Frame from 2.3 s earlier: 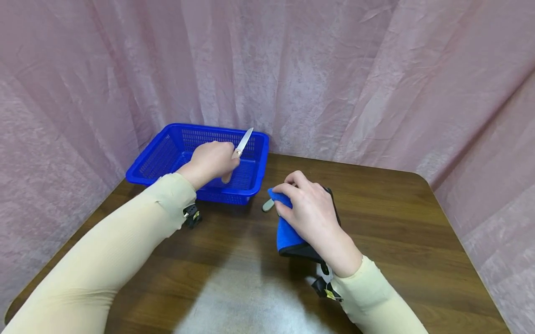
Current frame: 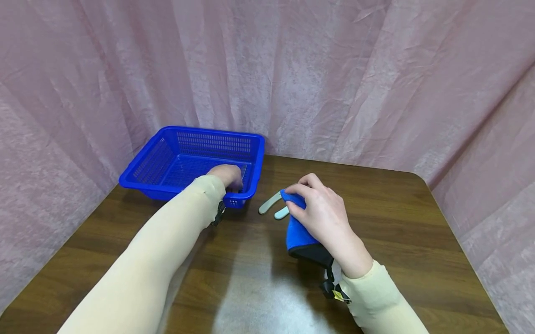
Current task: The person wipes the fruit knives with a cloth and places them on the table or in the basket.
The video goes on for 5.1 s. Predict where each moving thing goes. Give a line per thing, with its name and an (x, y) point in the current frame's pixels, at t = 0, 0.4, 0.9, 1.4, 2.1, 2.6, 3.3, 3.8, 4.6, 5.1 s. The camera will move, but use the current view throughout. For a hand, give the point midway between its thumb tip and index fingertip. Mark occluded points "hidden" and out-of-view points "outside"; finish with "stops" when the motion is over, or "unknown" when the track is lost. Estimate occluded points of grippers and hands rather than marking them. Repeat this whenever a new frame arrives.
blue and black cloth: (304, 232) (307, 232) (310, 234) (316, 234) (324, 235) (330, 236) (335, 237) (340, 240) (346, 243) (347, 242)
left hand: (233, 188) (235, 188) (236, 179) (243, 165) (256, 162) (266, 169) (280, 183) (289, 198) (292, 210) (292, 210)
right hand: (284, 197) (287, 197) (291, 198) (299, 197) (306, 198) (312, 200) (318, 202) (323, 206) (329, 209) (330, 210)

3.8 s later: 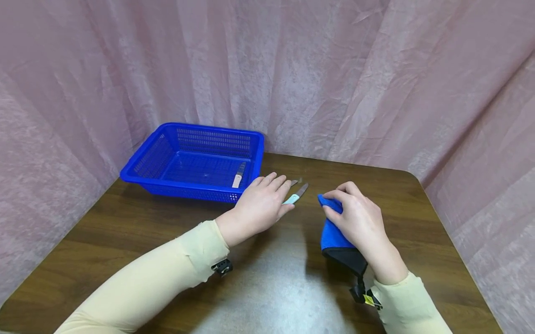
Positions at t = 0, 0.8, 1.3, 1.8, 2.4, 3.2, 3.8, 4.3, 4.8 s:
light blue-handled fruit knife: (293, 198) (293, 198) (293, 198) (293, 198) (306, 192) (304, 196) (299, 191) (284, 187) (264, 186)
left hand: (289, 194) (291, 205) (290, 206) (290, 205) (289, 205) (289, 204) (285, 203) (271, 209) (262, 209)

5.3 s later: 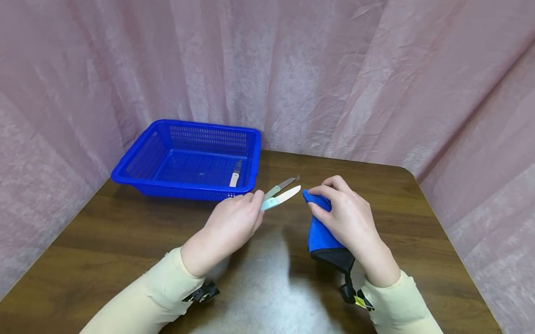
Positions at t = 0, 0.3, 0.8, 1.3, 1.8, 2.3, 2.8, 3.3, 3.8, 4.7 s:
blue and black cloth: (325, 234) (322, 232) (317, 229) (311, 230) (305, 234) (304, 235) (306, 233) (311, 229) (316, 228) (321, 224)
right hand: (306, 198) (302, 196) (296, 192) (289, 193) (281, 198) (281, 199) (283, 198) (288, 194) (294, 190) (303, 186)

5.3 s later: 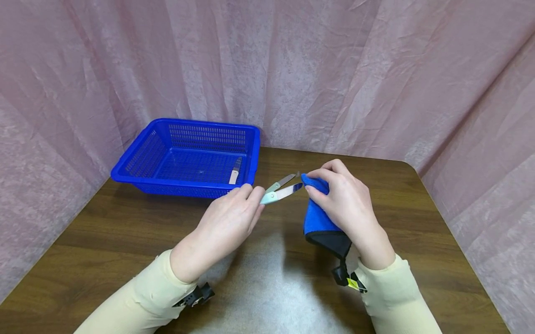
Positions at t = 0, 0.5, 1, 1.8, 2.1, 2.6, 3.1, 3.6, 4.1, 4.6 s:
blue and black cloth: (322, 220) (310, 228) (305, 232) (308, 230) (311, 227) (315, 225) (319, 223) stops
right hand: (304, 181) (285, 192) (281, 197) (284, 195) (287, 192) (293, 189) (297, 186) (302, 184) stops

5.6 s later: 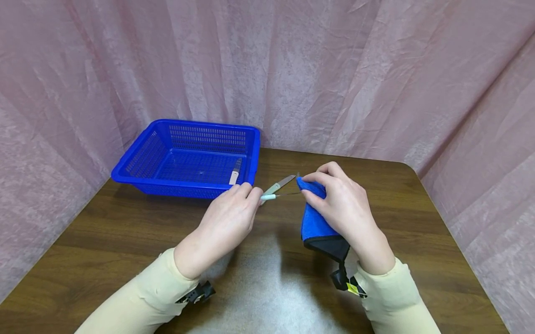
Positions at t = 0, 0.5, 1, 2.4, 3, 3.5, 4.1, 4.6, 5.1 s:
blue and black cloth: (320, 224) (319, 225) (319, 225) (304, 233) (303, 235) (304, 235) (307, 230) (314, 227) (316, 224)

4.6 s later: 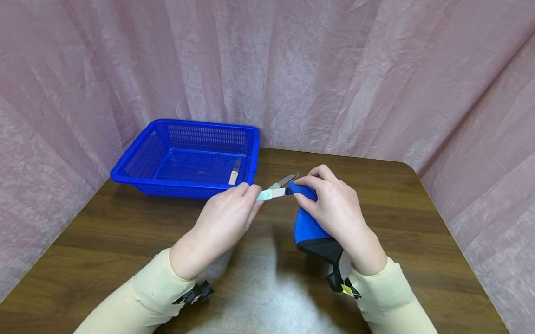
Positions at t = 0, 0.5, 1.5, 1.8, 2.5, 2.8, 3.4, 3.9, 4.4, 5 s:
blue and black cloth: (313, 226) (316, 223) (307, 229) (305, 232) (302, 233) (304, 232) (307, 229) (313, 226) (315, 224) (318, 222)
right hand: (293, 189) (297, 186) (286, 192) (281, 195) (278, 197) (281, 195) (287, 191) (292, 188) (297, 185) (303, 183)

